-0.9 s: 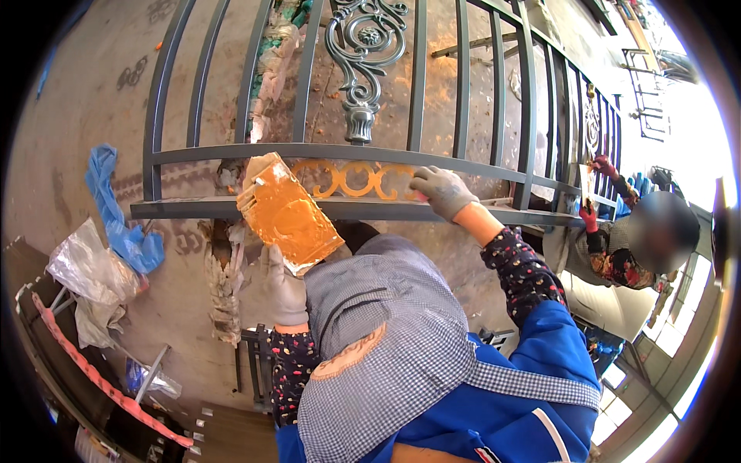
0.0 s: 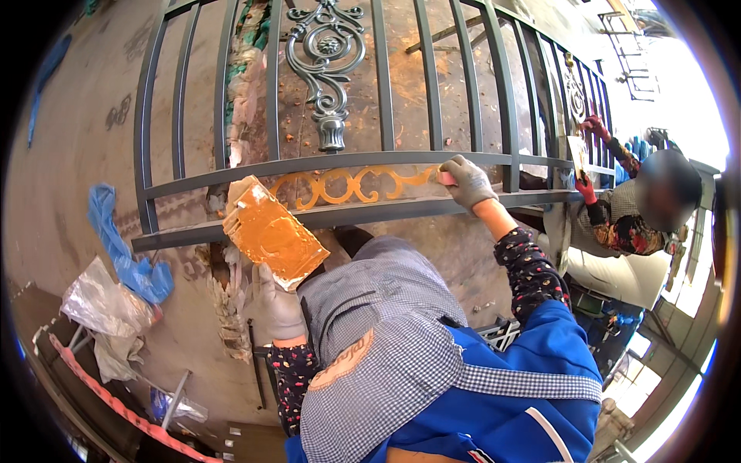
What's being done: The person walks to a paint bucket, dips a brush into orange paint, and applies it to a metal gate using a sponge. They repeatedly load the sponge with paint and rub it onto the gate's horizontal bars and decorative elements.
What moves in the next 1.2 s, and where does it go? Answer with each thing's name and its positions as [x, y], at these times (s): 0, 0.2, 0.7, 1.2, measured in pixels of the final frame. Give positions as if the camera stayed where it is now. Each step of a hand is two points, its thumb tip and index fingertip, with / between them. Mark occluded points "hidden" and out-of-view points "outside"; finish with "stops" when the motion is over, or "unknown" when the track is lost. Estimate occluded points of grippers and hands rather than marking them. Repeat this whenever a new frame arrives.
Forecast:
orange paint-covered cardboard palette: [274, 234] [275, 228] [267, 230] [207, 280]
small pink sponge: [447, 178] [421, 181] [435, 177] [427, 177]
left hand: [267, 268]/[267, 250] [262, 265]/[266, 242] [253, 267]/[253, 244] [208, 315]/[208, 293]
right hand: [446, 183]/[440, 172] [424, 185]/[424, 172] [429, 181]/[436, 171] [422, 181]/[433, 171]

